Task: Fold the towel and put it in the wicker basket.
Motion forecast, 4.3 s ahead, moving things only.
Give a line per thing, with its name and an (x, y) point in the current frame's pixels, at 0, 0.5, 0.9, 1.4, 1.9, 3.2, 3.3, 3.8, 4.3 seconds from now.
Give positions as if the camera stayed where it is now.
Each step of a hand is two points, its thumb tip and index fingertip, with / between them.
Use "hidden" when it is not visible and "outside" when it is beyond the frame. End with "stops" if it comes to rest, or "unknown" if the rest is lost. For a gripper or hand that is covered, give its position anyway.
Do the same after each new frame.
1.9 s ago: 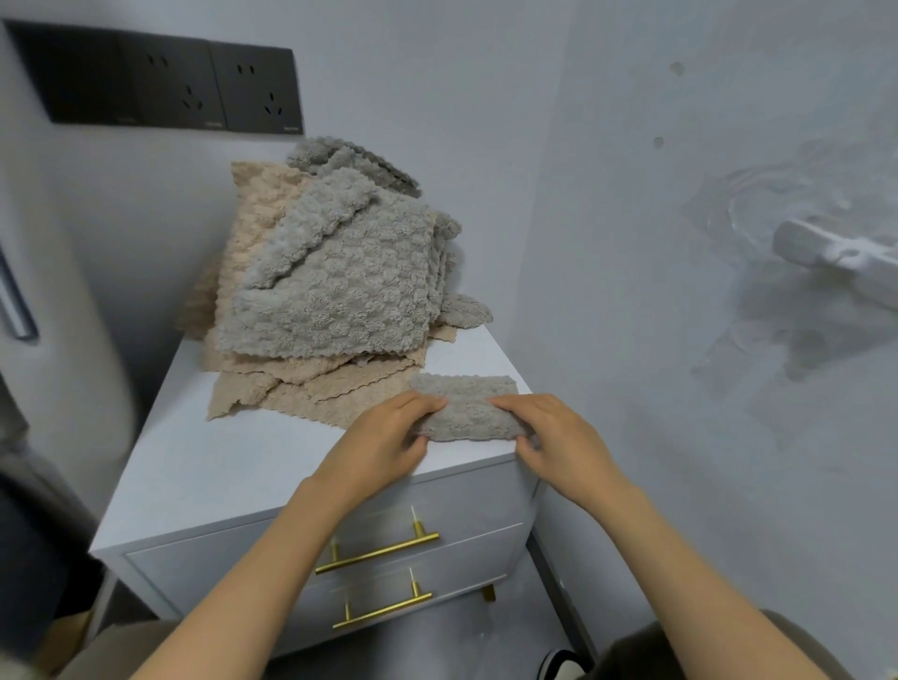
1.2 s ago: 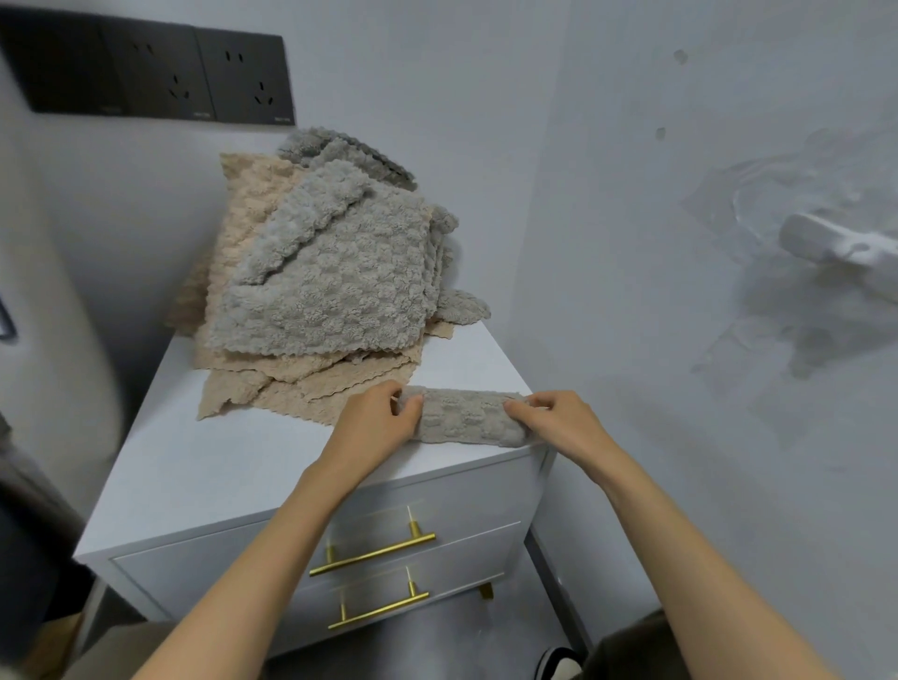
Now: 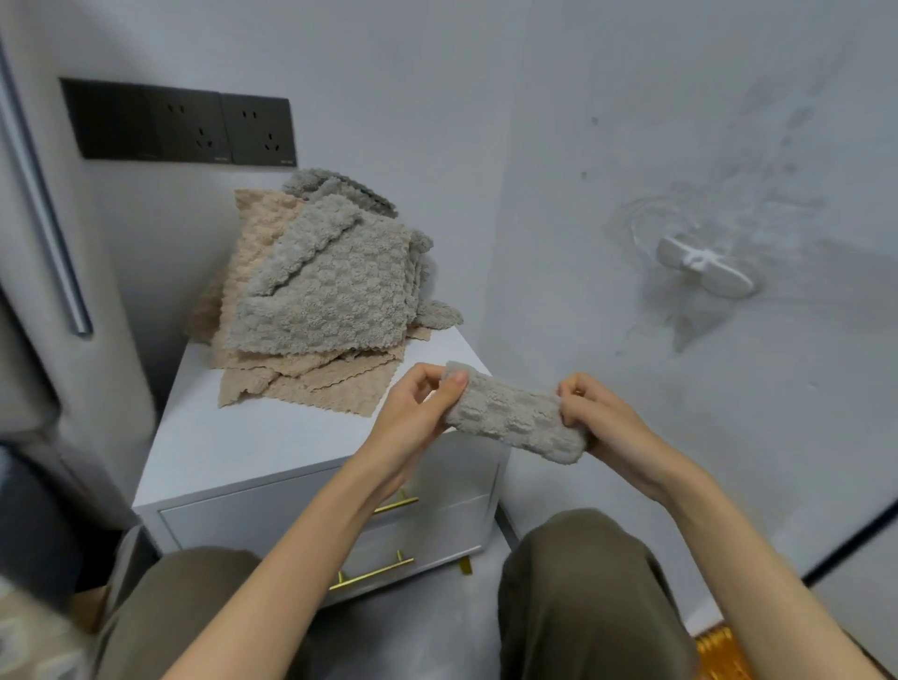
gray textured towel: (512, 415) (702, 573) outside outside outside outside outside outside outside
left hand: (464, 376)/(460, 386) (667, 466)/(652, 469) (850, 606)/(831, 602) outside outside outside outside (777, 672)/(789, 654) (681, 517)/(699, 495)
right hand: (560, 418)/(566, 407) (676, 524)/(636, 515) outside outside outside outside outside outside/(815, 664) (803, 578)/(785, 531)

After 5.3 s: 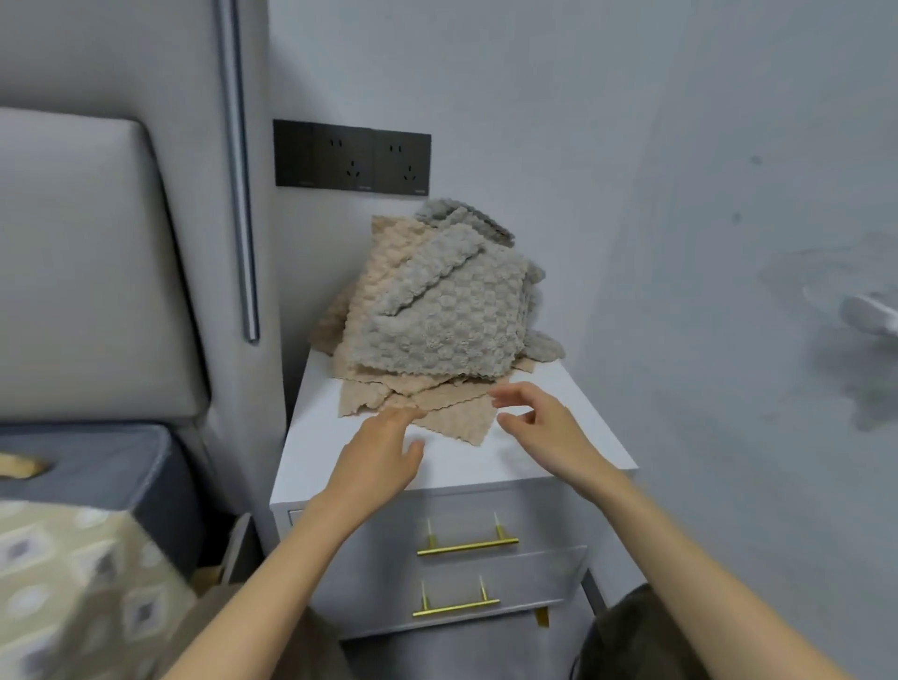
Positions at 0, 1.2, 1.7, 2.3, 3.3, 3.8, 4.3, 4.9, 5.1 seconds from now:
gray textured towel: (446, 308) (441, 310) (506, 320) (528, 437) (510, 410) (493, 421) (495, 383) (499, 431) (499, 432)
left hand: (422, 436)/(426, 404) (441, 376)/(458, 346) (452, 378)/(469, 328) (501, 417)/(470, 382) (451, 355)/(429, 331) (410, 395)/(411, 369) (413, 347)/(401, 365) (411, 384)/(404, 380) (443, 418)/(408, 439)
right hand: (499, 409)/(486, 390) (493, 360)/(493, 365) (565, 328)/(563, 318) (570, 458)/(594, 455) (612, 380)/(620, 378) (603, 383)/(596, 364) (628, 355)/(628, 356) (593, 404)/(607, 392) (596, 421)/(601, 439)

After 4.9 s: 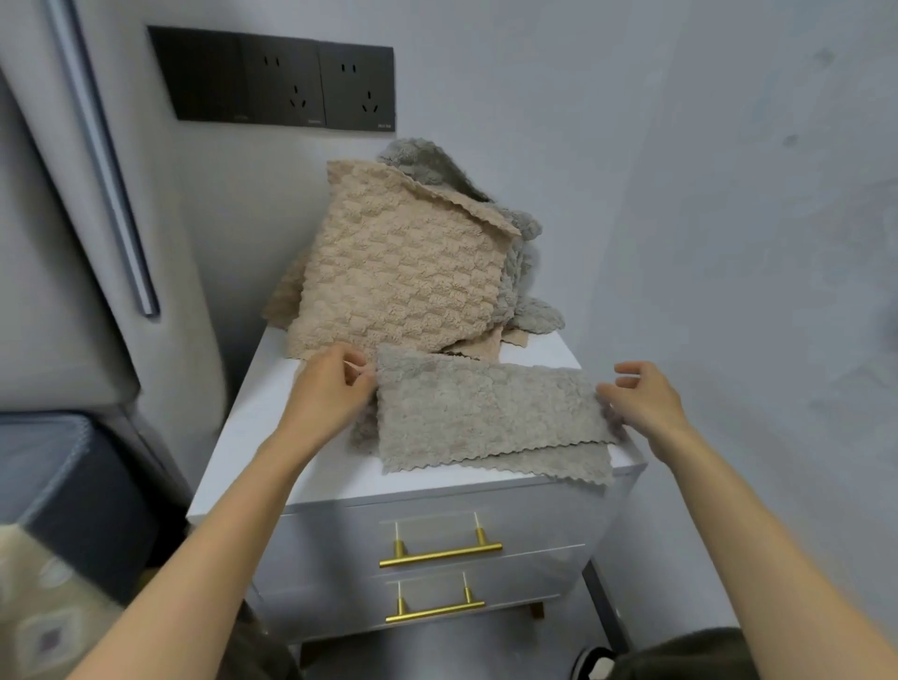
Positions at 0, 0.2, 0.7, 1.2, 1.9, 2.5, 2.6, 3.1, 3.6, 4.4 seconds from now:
gray textured towel: (488, 414) (489, 416) (492, 411) (485, 408) (485, 414) (495, 432) (495, 431) (493, 432) (519, 425) (520, 408)
left hand: (372, 365)/(365, 360) (411, 405)/(367, 432) (407, 387)/(384, 399) (372, 357)/(366, 350) (401, 393)/(376, 411) (400, 395)/(375, 425) (397, 381)/(375, 414) (395, 369)/(379, 380) (428, 418)/(421, 411) (455, 429)/(447, 450)
right hand: (596, 386)/(613, 370) (599, 406)/(605, 428) (605, 424)/(640, 437) (611, 412)/(624, 420) (593, 432)/(624, 451) (603, 430)/(619, 404) (597, 405)/(611, 401) (583, 405)/(604, 415) (618, 352)/(626, 335) (498, 482)/(521, 456)

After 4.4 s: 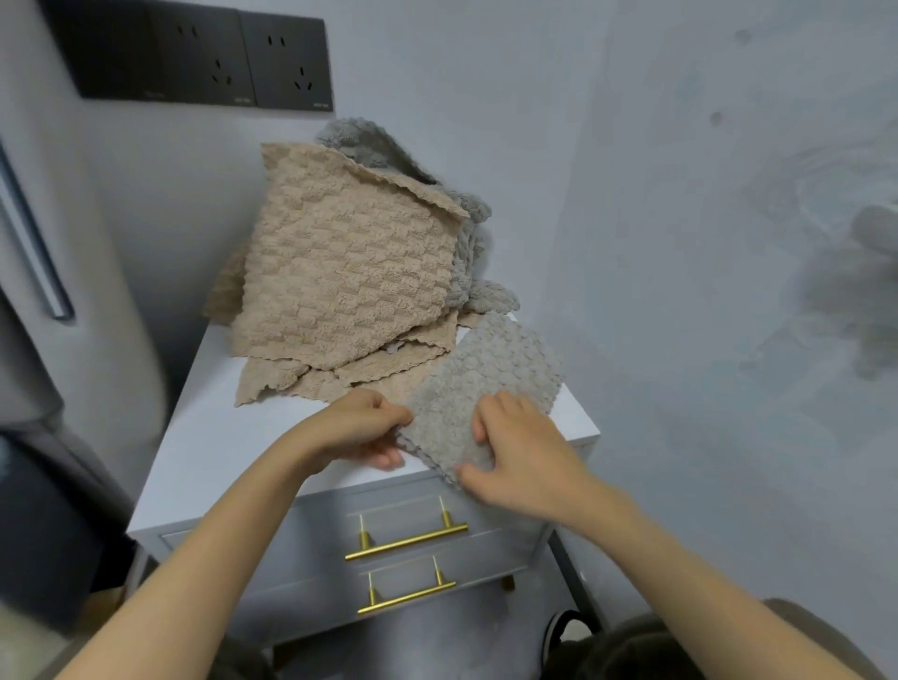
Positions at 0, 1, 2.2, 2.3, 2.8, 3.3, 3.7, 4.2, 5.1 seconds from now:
gray textured towel: (477, 390) (503, 396) (516, 397) (516, 396) (521, 392) (521, 391) (520, 388) (514, 394) (507, 392)
left hand: (414, 415)/(406, 438) (450, 440)/(445, 442) (476, 458)/(489, 423) (476, 459)/(489, 421) (468, 431)/(478, 419) (478, 404)/(462, 408) (484, 419)/(504, 413) (474, 422)/(488, 405) (473, 401)/(490, 395)
right hand: (458, 464)/(480, 437) (526, 440)/(525, 439) (540, 493)/(536, 451) (549, 481)/(540, 451) (565, 437)/(553, 434) (574, 426)/(588, 422) (569, 446)/(552, 427) (574, 430)/(553, 410) (561, 404)/(538, 396)

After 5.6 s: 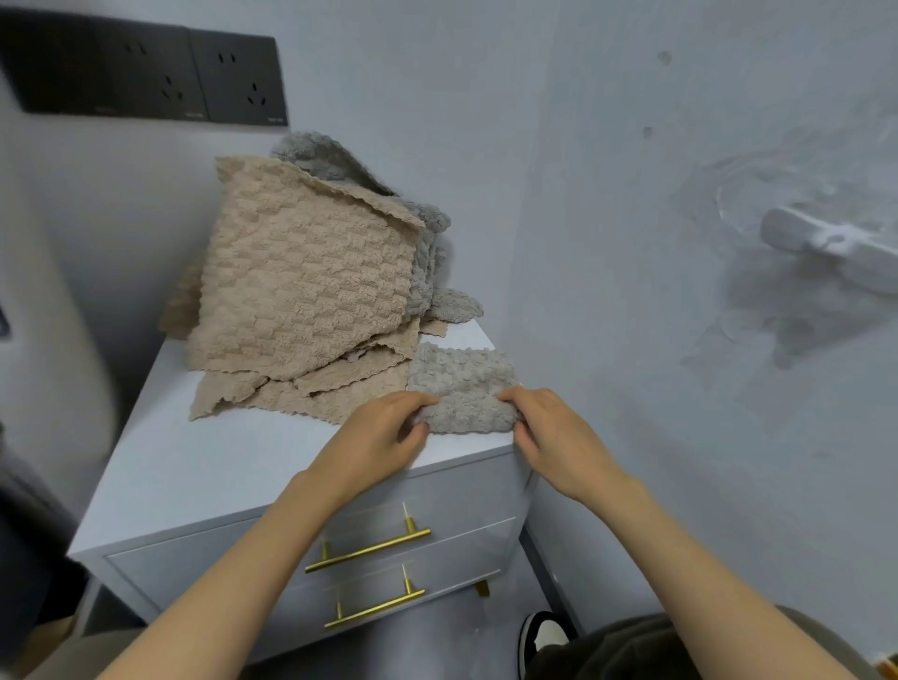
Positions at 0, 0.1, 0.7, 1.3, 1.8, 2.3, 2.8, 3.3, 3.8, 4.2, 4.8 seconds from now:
gray textured towel: (462, 393) (462, 396) (462, 406) (458, 406) (463, 414) (463, 415) (485, 414) (638, 484) outside outside outside
left hand: (427, 419)/(442, 395) (424, 413)/(439, 396) (418, 402)/(408, 407) (422, 428)/(436, 388) (422, 386)/(398, 416) (437, 403)/(396, 416) (442, 373)/(450, 384) (593, 389)/(570, 396) outside/(860, 601) outside outside
right hand: (517, 420)/(495, 395) (516, 413)/(500, 395) (511, 400)/(522, 390) (513, 429)/(494, 397) (509, 399)/(515, 423) (504, 403)/(522, 414) (522, 405)/(530, 406) (643, 479)/(633, 467) outside outside outside

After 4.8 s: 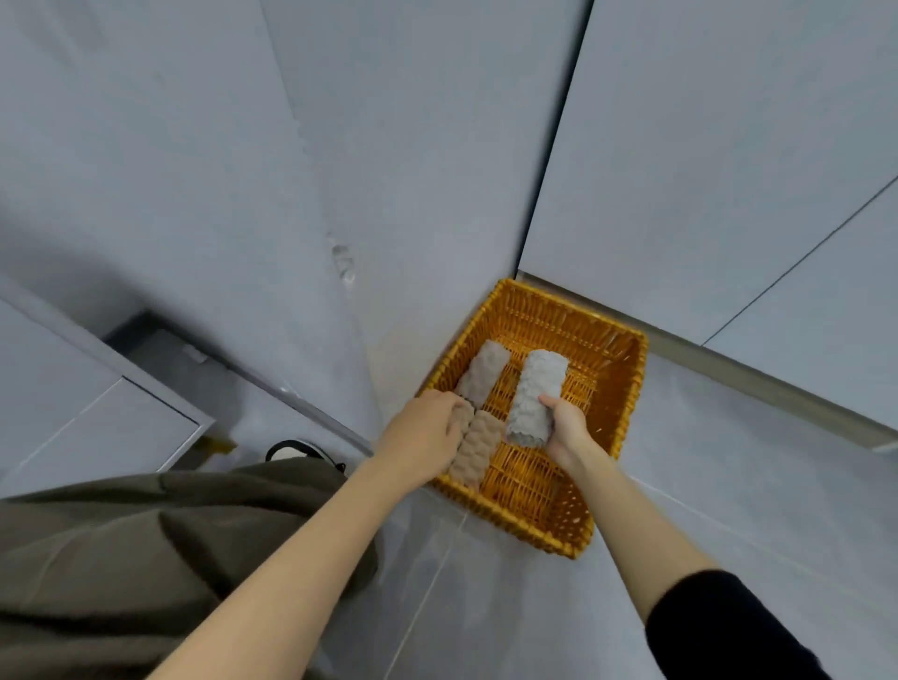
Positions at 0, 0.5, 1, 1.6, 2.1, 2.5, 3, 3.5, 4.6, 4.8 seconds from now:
gray textured towel: (536, 397) (520, 382) (510, 387) (502, 395) (502, 395) (502, 395) hidden hidden hidden hidden
left hand: (461, 410)/(468, 395) (441, 419)/(451, 402) (447, 409)/(458, 393) (448, 380)/(460, 355) (236, 322)/(255, 266) outside outside outside outside outside
right hand: (535, 399)/(532, 399) (517, 384)/(520, 384) (517, 394)/(529, 372) (509, 366)/(498, 350) (366, 339)/(317, 304) outside outside outside outside outside

